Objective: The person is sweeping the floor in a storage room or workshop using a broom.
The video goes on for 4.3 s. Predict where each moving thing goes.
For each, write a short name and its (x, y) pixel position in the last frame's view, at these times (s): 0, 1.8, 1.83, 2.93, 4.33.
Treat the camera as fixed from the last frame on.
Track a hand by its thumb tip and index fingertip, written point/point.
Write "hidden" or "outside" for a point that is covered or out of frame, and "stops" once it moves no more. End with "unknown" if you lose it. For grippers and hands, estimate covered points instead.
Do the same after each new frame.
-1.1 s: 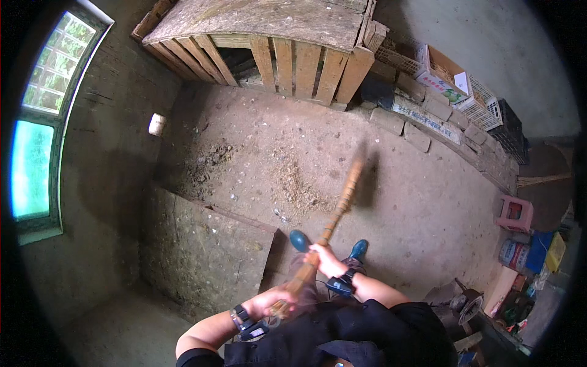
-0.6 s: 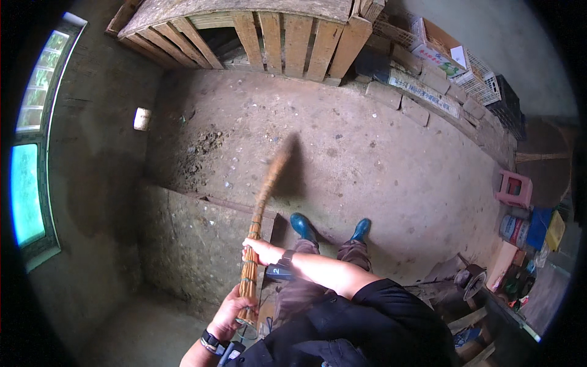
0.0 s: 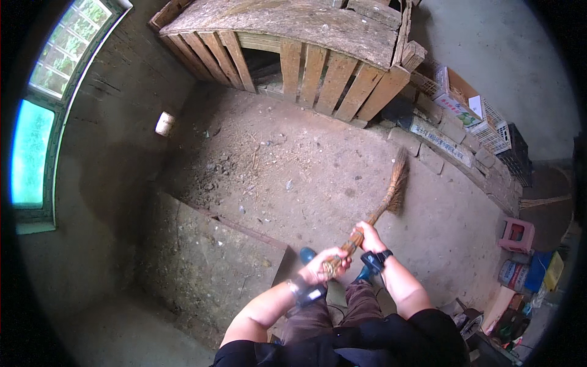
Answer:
straw broom: (371, 220) (493, 324) (496, 323) (533, 292) (536, 293)
right hand: (355, 223)/(354, 226) (494, 326)/(494, 324) (496, 325)/(496, 323) (531, 299)/(532, 295) (537, 287)/(536, 286)

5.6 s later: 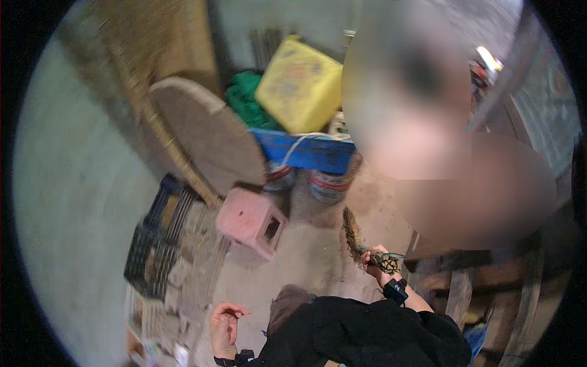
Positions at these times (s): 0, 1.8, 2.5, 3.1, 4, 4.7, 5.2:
straw broom: (361, 252) (461, 95) (427, 57) (378, 27) (318, 18) (272, 17) (255, 19)
left hand: (228, 317)/(238, 310) (444, 48)/(447, 55) (403, 26)/(402, 31) (360, 15)/(360, 18) (311, 5)/(310, 7) (255, 9)/(255, 12) (229, 16)/(229, 18)
right hand: (374, 247)/(371, 250) (469, 95)/(464, 95) (429, 54)/(427, 57) (381, 24)/(380, 26) (317, 16)/(318, 18) (272, 16)/(272, 16) (257, 17)/(256, 18)

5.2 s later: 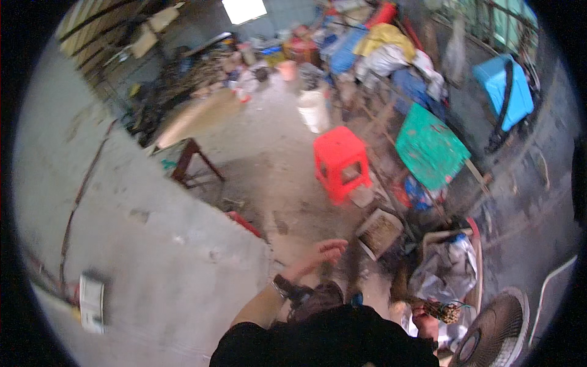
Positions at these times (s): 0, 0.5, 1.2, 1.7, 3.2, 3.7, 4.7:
straw broom: (415, 302) (397, 257) (373, 283) (355, 345) hidden hidden hidden
long-handled metal dustpan: (379, 233) (379, 233) (381, 206) (385, 239) outside outside outside
left hand: (337, 250)/(344, 243) (374, 171)/(374, 164) (384, 186)/(382, 184) (406, 242)/(405, 239) unknown
right hand: (434, 300)/(424, 302) (405, 275)/(392, 266) (368, 297)/(368, 290) (348, 357)/(351, 345) unknown

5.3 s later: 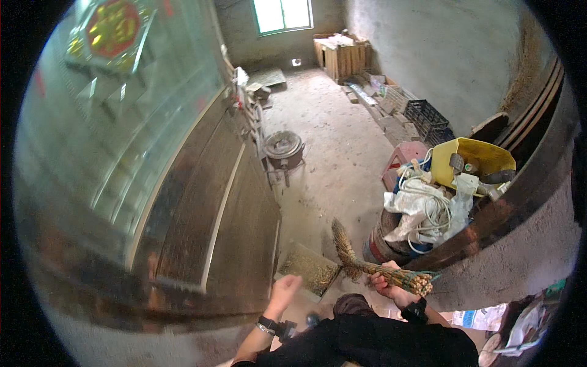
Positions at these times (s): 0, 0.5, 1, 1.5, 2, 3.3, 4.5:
straw broom: (371, 269) (373, 176) (370, 126) (371, 92) (373, 69) (340, 44) (312, 43)
long-handled metal dustpan: (308, 270) (329, 165) (333, 106) (331, 78) (336, 62) (327, 56) (305, 45)
left hand: (300, 279)/(301, 282) (311, 157)/(310, 164) (321, 100)/(320, 104) (326, 75)/(326, 79) (323, 60)/(323, 61) (318, 42)/(321, 43) (300, 42)/(302, 42)
right hand: (383, 264)/(374, 271) (380, 174)/(376, 179) (381, 126)/(371, 128) (379, 90)/(372, 92) (374, 69)/(374, 70) (339, 45)/(340, 46) (312, 42)/(313, 42)

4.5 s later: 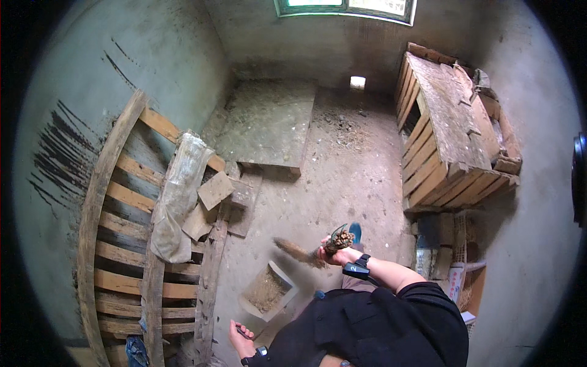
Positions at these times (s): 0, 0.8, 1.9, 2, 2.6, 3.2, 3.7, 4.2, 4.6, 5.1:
straw broom: (319, 253) (364, 98) (380, 73) (378, 75) (374, 76) (362, 68) (348, 69) (352, 70) (350, 59) (353, 62)
long-handled metal dustpan: (268, 291) (315, 169) (335, 123) (334, 122) (330, 123) stops
left hand: (229, 321)/(237, 326) (296, 140)/(300, 146) (335, 88)/(334, 92) (334, 87)/(333, 91) (331, 84)/(330, 89) (325, 87)/(324, 92) stops
right hand: (324, 240)/(323, 246) (371, 100)/(369, 103) (375, 76)/(376, 78) (372, 77)/(374, 79) (384, 80)/(384, 80) (371, 69)/(370, 70) (348, 73)/(349, 72) (359, 69)/(358, 72) (354, 58)/(353, 60) (351, 64)/(352, 62)

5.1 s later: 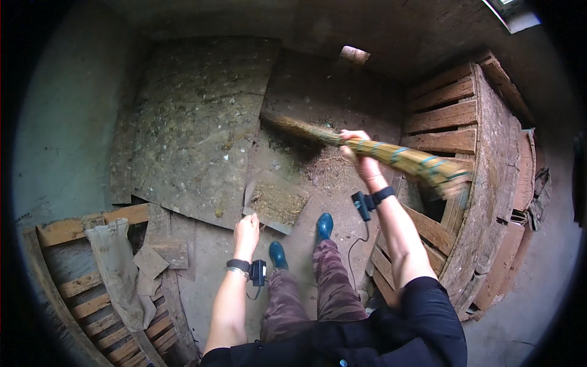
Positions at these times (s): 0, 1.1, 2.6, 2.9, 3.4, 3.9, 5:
straw broom: (349, 142) (366, 159) (302, 310) (376, 243) (341, 203) (376, 254) (389, 212)
left hand: (254, 215)/(253, 223) (374, 241)/(373, 202) outside (381, 344)/(383, 339) (351, 293)/(359, 282) (351, 322)/(365, 315) (388, 281)/(398, 269)
right hand: (341, 149)/(346, 140) (355, 178)/(362, 163) (290, 301)/(285, 291) (352, 241)/(357, 229) (323, 210)/(323, 199) (356, 255)/(367, 243) (387, 222)/(381, 219)

